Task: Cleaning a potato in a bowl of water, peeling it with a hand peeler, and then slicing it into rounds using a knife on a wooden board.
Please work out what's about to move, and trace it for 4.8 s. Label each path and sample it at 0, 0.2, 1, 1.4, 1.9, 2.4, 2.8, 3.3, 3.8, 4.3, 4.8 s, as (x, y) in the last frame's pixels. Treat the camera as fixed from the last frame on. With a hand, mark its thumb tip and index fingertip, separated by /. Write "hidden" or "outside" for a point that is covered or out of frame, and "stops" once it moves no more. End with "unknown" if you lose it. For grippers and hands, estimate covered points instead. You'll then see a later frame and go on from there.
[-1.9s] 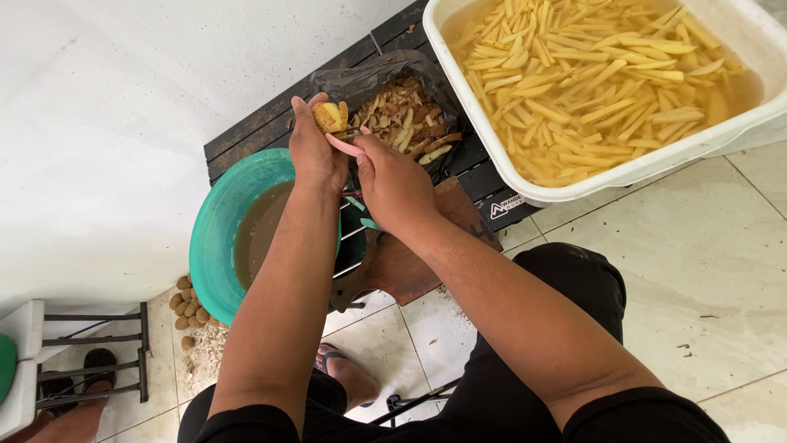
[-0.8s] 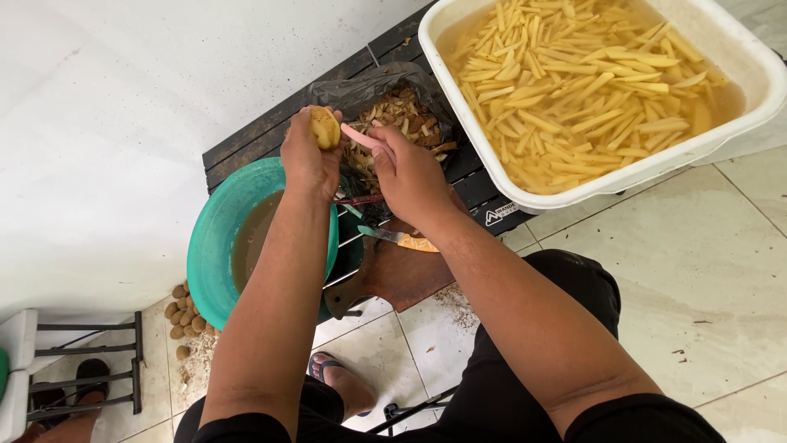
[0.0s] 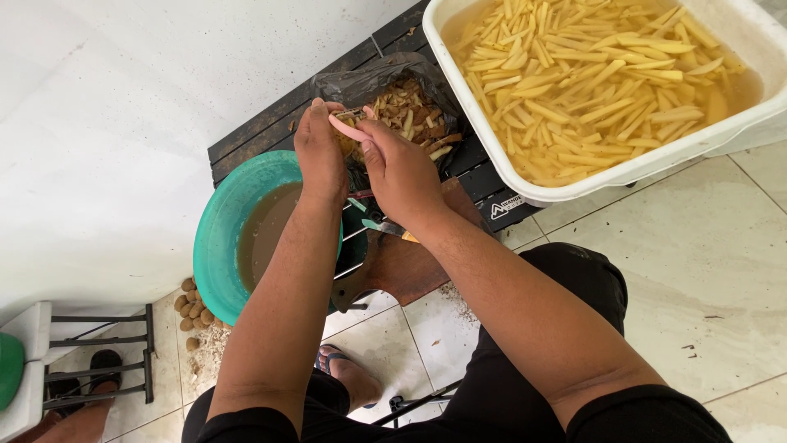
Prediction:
yellow potato: (344, 130) (343, 131) (328, 122) (325, 119) (339, 129) (346, 133) (349, 135) (349, 135) (344, 133) (330, 121) (328, 120)
pink hand peeler: (358, 130) (356, 134) (350, 152) (349, 158) (363, 130) (359, 129) (360, 134) (361, 136) (359, 139) (354, 150) (353, 152)
left hand: (311, 106)/(337, 109) (310, 109)/(334, 111) (295, 109)/(321, 105) (283, 104)/(315, 94) (303, 104)/(337, 100) (309, 101)/(351, 103) (309, 104)/(354, 110) (310, 103)/(355, 112) (306, 107)/(351, 111) (294, 108)/(334, 103) (290, 116)/(325, 98)
right hand: (370, 137)/(359, 119) (367, 142)/(357, 123) (361, 159)/(354, 143) (360, 163)/(350, 153) (373, 136)/(364, 118) (370, 136)/(360, 117) (371, 142)/(363, 123) (369, 144)/(364, 125) (366, 149)/(362, 130) (359, 161)/(357, 141) (361, 164)/(356, 145)

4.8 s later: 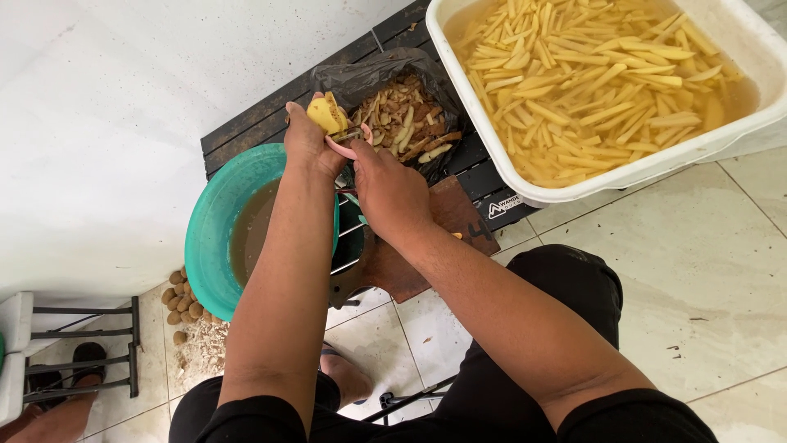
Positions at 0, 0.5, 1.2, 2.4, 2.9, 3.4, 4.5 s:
pink hand peeler: (352, 148) (350, 152) (360, 129) (347, 147) (344, 150) (348, 146) (349, 147)
left hand: (287, 108)/(324, 92) (283, 94)/(320, 87) (287, 96)/(315, 109) (295, 108)/(318, 115) (286, 109)/(314, 118) (276, 112)/(306, 112) (281, 101)/(312, 107)
right hand: (359, 160)/(354, 140) (361, 162)/(355, 148) (373, 134)/(361, 116) (357, 156)/(351, 139) (356, 157)/(346, 147) (363, 153)/(354, 136) (359, 155)/(355, 137)

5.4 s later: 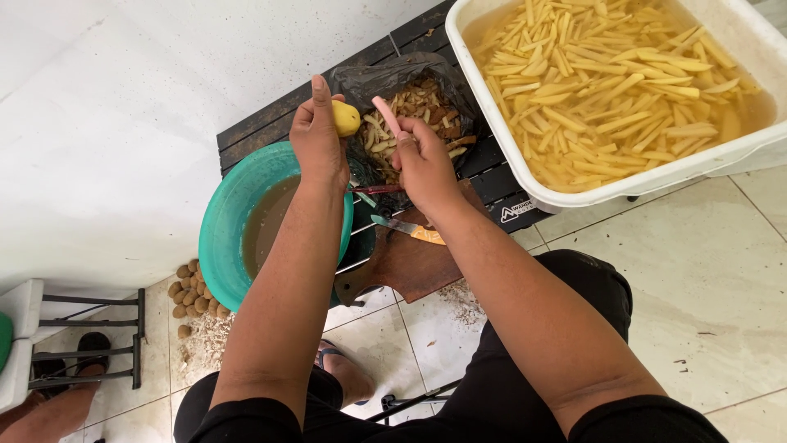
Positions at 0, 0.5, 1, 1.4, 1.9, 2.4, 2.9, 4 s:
yellow potato: (344, 118) (352, 132) (351, 138) (353, 141) (348, 130) (374, 131) (372, 115) (338, 124)
pink hand peeler: (390, 119) (398, 124) (393, 131) (394, 133) (410, 119) (399, 124) (403, 122) (373, 128)
left hand: (319, 82)/(333, 104) (359, 84)/(373, 97) (369, 102)/(368, 108) (371, 106)/(370, 113) (342, 80)/(343, 105) (347, 90)/(352, 85) (387, 112)/(362, 90) (337, 151)/(347, 119)
right hand: (401, 135)/(388, 128) (409, 124)/(388, 117) (403, 131)/(385, 131) (404, 130)/(387, 133) (420, 120)/(402, 116) (384, 136)/(387, 135) (387, 124)/(389, 126) (383, 138)/(373, 116)

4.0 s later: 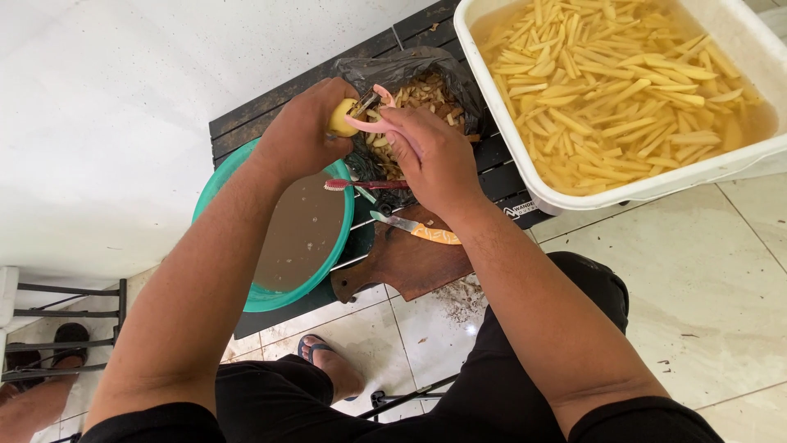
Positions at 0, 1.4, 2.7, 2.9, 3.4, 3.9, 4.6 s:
yellow potato: (344, 117) (344, 108) (342, 101) (340, 99) (338, 101) (341, 98) (355, 97)
pink hand peeler: (382, 123) (381, 126) (371, 131) (371, 130) (365, 135) (365, 136) (390, 119)
left hand: (342, 145)/(354, 112) (323, 72)/(353, 96) (319, 77)/(343, 97) (315, 77)/(342, 95) (312, 79)/(337, 96) (306, 72)/(332, 85) (332, 67)/(349, 75)
right hand: (392, 133)/(382, 110) (390, 136)/(383, 120) (381, 144)/(374, 122) (382, 145)/(373, 124) (377, 150)/(372, 134) (378, 148)/(369, 136) (398, 133)/(391, 107)

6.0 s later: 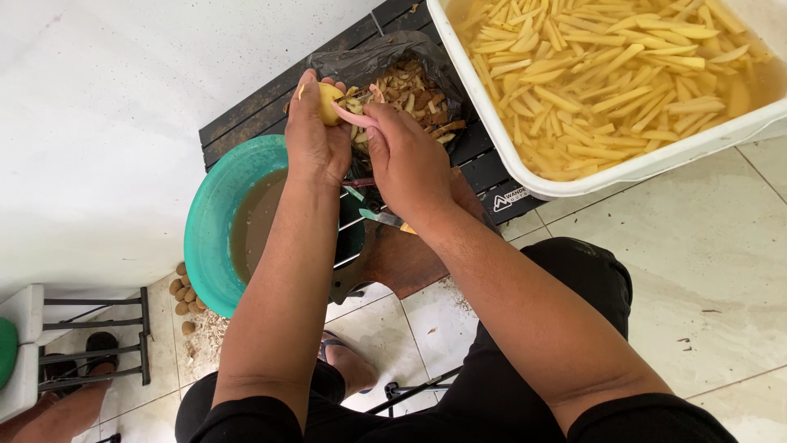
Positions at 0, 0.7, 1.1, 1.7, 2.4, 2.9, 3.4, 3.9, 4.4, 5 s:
pink hand peeler: (362, 118) (346, 130) (353, 125) (360, 116) (347, 126) (342, 136) (357, 125) (368, 110) (360, 116) (352, 128)
left hand: (309, 81)/(309, 73) (292, 68)/(308, 76) (300, 86)/(308, 87) (305, 79)/(307, 82) (291, 80)/(308, 87) (289, 88)/(306, 95) (293, 71)/(307, 77) (312, 76)/(317, 77) (320, 75)/(311, 77) (294, 72)/(306, 72)
right hand: (373, 130)/(366, 106) (360, 145)/(353, 121) (366, 139)/(361, 115) (370, 130)/(365, 105) (359, 140)/(355, 118) (357, 148)/(351, 131) (370, 137)/(366, 118) (379, 123)/(374, 99) (371, 130)/(366, 107) (366, 138)/(360, 123)

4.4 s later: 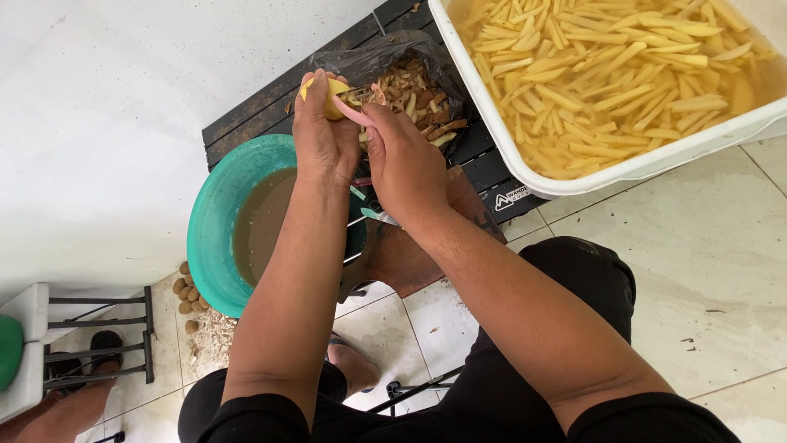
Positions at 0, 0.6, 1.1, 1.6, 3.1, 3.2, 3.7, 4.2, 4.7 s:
yellow potato: (331, 96) (324, 91) (327, 91) (321, 94) (294, 198) (332, 232) (381, 252) stops
pink hand peeler: (362, 116) (353, 127) (355, 119) (348, 129) (393, 89) (396, 98) (386, 104) (377, 112) (380, 120)
left hand: (322, 75)/(313, 77) (296, 72)/(307, 72) (301, 69)/(310, 78) (285, 82)/(301, 81) (315, 200)/(286, 175) (360, 238)/(336, 204) (381, 269)/(379, 232) (386, 271)/(375, 237) (386, 271)/(373, 236)
right hand: (372, 129)/(367, 106) (367, 137)/(361, 122) (368, 133)/(362, 110) (363, 141)/(357, 121) (387, 98)/(393, 74) (393, 108)/(394, 81) (398, 112)/(380, 95) (391, 114)/(368, 96) (387, 161)/(391, 168)

